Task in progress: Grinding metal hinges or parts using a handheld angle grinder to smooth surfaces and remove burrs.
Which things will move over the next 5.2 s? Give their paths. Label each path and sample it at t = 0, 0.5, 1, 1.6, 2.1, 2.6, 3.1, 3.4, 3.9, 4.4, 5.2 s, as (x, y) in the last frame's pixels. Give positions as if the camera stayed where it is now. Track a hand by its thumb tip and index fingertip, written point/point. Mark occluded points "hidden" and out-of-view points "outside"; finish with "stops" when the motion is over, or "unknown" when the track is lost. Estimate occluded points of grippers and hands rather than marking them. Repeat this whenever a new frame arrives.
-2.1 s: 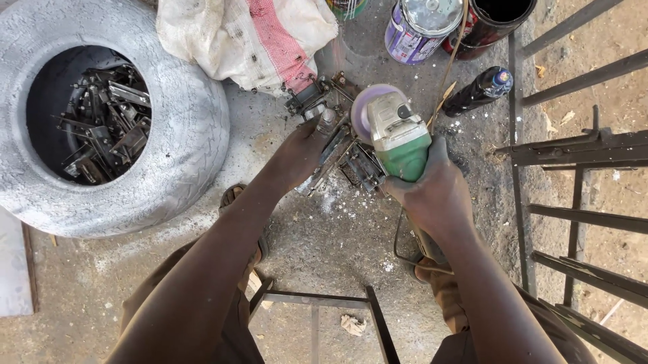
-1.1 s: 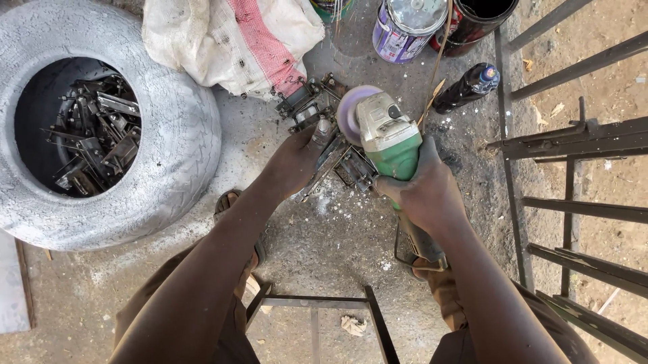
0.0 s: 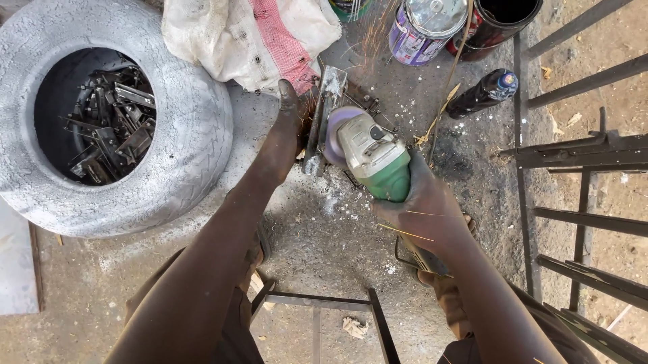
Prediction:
green angle grinder: (385, 176) (375, 195) (434, 150) (408, 157) (407, 156) (403, 161) (427, 151) (420, 155) (404, 167) stops
metal sliding bolt latch: (323, 119) (311, 103) (322, 132) (328, 139) (332, 152) (331, 153) (355, 152) (354, 153) (340, 156) (338, 159) (336, 161)
left hand: (285, 74)/(307, 85) (278, 69)/(319, 80) (311, 96)/(323, 114) (290, 89)/(339, 136) (312, 91)/(325, 117) (306, 101)/(343, 137) (337, 169)/(362, 136) (350, 162)/(366, 138) (342, 155)/(353, 135) (342, 160)/(352, 142) (340, 156)/(350, 143)
right hand: (372, 208)/(390, 167) (370, 231)/(383, 187) (402, 172)/(432, 146) (385, 187)/(417, 153) (390, 185)/(421, 155) (385, 193)/(411, 158) (396, 172)/(429, 144) (391, 182)/(420, 146) (381, 198)/(402, 155) (390, 203)/(405, 156) (386, 207)/(403, 157)

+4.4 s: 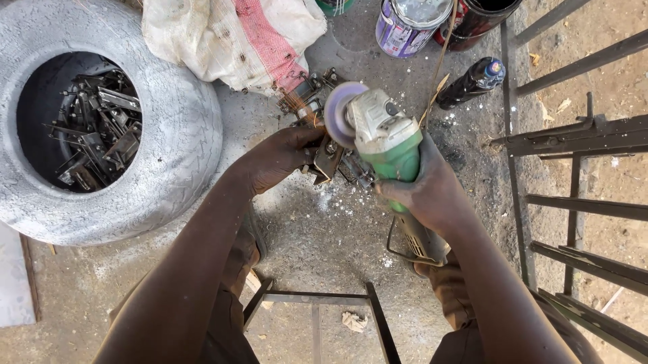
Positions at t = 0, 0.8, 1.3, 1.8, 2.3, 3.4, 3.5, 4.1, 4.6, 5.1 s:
green angle grinder: (393, 160) (394, 163) (397, 166) (391, 163) (392, 163) (394, 162) (396, 159) (402, 157) (401, 158) (426, 141)
metal sliding bolt latch: (327, 155) (326, 157) (321, 151) (326, 157) (327, 158) (331, 158) (331, 157) (328, 154) (319, 134) (312, 104)
left hand: (331, 156)/(341, 137) (328, 152)/(339, 138) (321, 147)/(331, 129) (326, 152)/(337, 132) (329, 154)/(339, 139) (326, 153)/(336, 143) (328, 154)/(338, 143) (327, 151)/(340, 140) (307, 136)/(326, 119) (292, 100)/(306, 95)
right hand: (379, 197)/(394, 149) (376, 202)/(391, 150) (385, 202)/(399, 151) (373, 198)/(388, 150) (381, 204)/(395, 150) (378, 201)/(392, 151) (383, 198)/(395, 151) (391, 192)/(408, 143) (391, 191)/(410, 150) (390, 160)/(421, 130)

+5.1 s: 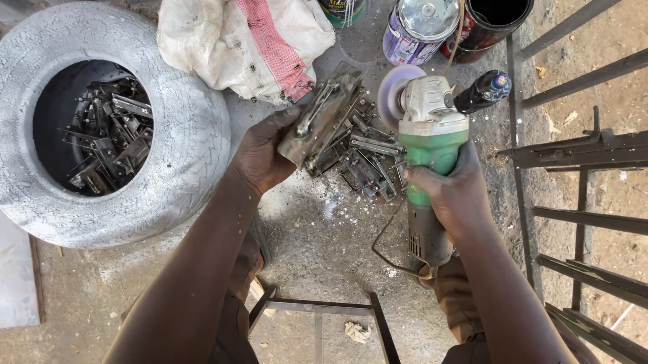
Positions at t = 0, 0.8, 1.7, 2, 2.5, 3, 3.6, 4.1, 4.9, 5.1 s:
green angle grinder: (432, 152) (412, 158) (416, 157) (410, 163) (409, 159) (407, 164) stops
metal sliding bolt latch: (321, 114) (335, 158) (333, 155) (337, 162) (339, 165) (335, 165) (337, 168) stops
left hand: (302, 111)/(315, 106) (340, 141)/(347, 133) (339, 144)/(346, 134) (341, 146)/(349, 138) (341, 151)/(349, 141) (341, 145)/(348, 138) (354, 158)/(352, 152) (356, 157)/(352, 153) (356, 155)/(354, 146) (355, 157)/(353, 146)
right hand: (396, 170)/(427, 141) (390, 188)/(421, 148) (394, 186)/(428, 152) (384, 189)/(416, 157) (393, 189)/(424, 155) (390, 191)/(420, 159) (393, 190)/(421, 157) (394, 190)/(423, 157) (386, 188)/(419, 158) (387, 189)/(418, 160)

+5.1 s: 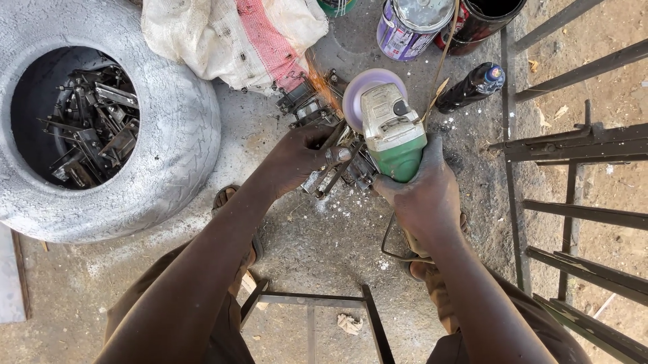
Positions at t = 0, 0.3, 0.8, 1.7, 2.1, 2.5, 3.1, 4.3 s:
green angle grinder: (398, 153) (400, 151) (397, 151) (416, 145) (430, 142) (417, 144) (395, 159) (382, 161)
metal sliding bolt latch: (331, 162) (335, 162) (330, 160) (319, 128) (310, 125) (310, 127) (320, 135) (304, 129)
left hand: (349, 149)/(347, 138) (348, 152)/(348, 140) (340, 143)/(343, 134) (319, 118)/(326, 115) (290, 117)/(309, 110) (285, 99)/(315, 100) (302, 107)/(325, 121) (291, 106)/(302, 105)
right hand: (381, 182)/(412, 152) (384, 179)/(415, 148) (380, 182)/(412, 146) (385, 162)/(423, 138) (393, 154)/(427, 138) (380, 160)/(416, 139) (373, 186)/(403, 151) (353, 190)/(383, 151)

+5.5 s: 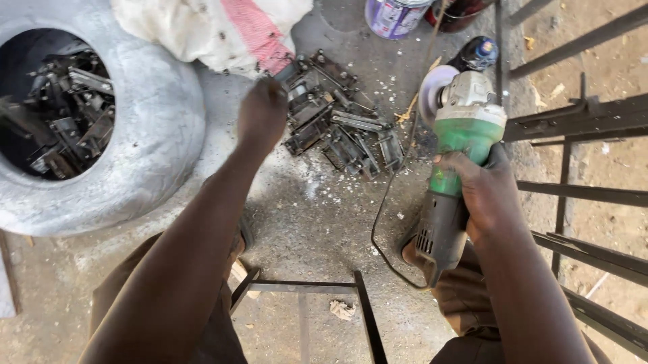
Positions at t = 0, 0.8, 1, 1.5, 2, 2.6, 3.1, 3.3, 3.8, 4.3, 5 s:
green angle grinder: (463, 147) (500, 156) (503, 155) (492, 247) outside outside outside (373, 362) (504, 333) hidden (394, 212)
metal sliding bolt latch: (343, 152) (348, 140) (356, 145) (361, 167) (389, 273) outside (286, 338) (262, 299) (281, 232) (270, 285) (288, 205)
left hand: (277, 94)/(286, 99) (335, 139)/(343, 154) (348, 164)/(347, 147) (366, 144)/(361, 139) (354, 191)/(376, 175) (319, 224)/(336, 250) (279, 216)/(303, 209) (257, 203)/(277, 200) (272, 184)/(285, 181) (264, 212)/(283, 201) (274, 153)/(280, 146)
right hand: (437, 161)/(458, 139) (479, 147)/(474, 144) (489, 151)/(486, 148) (473, 248)/(476, 237) outside outside outside/(414, 358) outside/(387, 334) outside/(527, 305) unknown

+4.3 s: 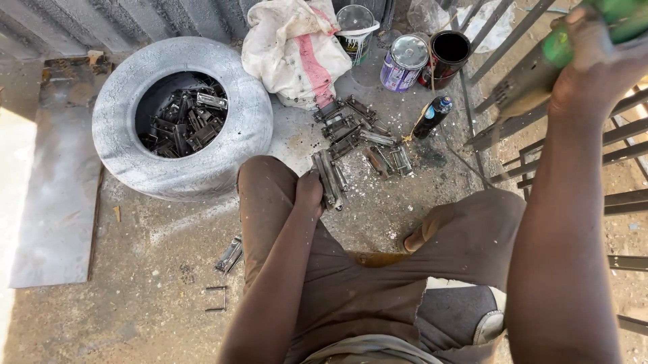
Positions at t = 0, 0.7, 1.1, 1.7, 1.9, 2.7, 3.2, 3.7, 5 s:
green angle grinder: (572, 40) (392, 158) (384, 163) (384, 165) (387, 164) (388, 161) (402, 143) (411, 94) (395, 109)
metal sliding bolt latch: (329, 179) (334, 152) (336, 149) (333, 155) (333, 156) (339, 155) (340, 128) (354, 89) (346, 105)
left hand: (314, 172)/(323, 171) (322, 139)/(322, 142) (324, 138)/(329, 141) (320, 144)/(326, 151) (316, 145)/(325, 150) (324, 144)/(331, 151) (327, 124)/(340, 128) (338, 73)/(352, 76) (333, 96)/(341, 101)
right hand: (581, 22)/(641, 0) (377, 172)/(388, 155) (372, 176)/(381, 159) (372, 179)/(380, 160) (375, 180)/(382, 160) (376, 176)/(384, 161) (388, 148)/(396, 140) (395, 104)/(406, 94) (388, 117)/(391, 106)

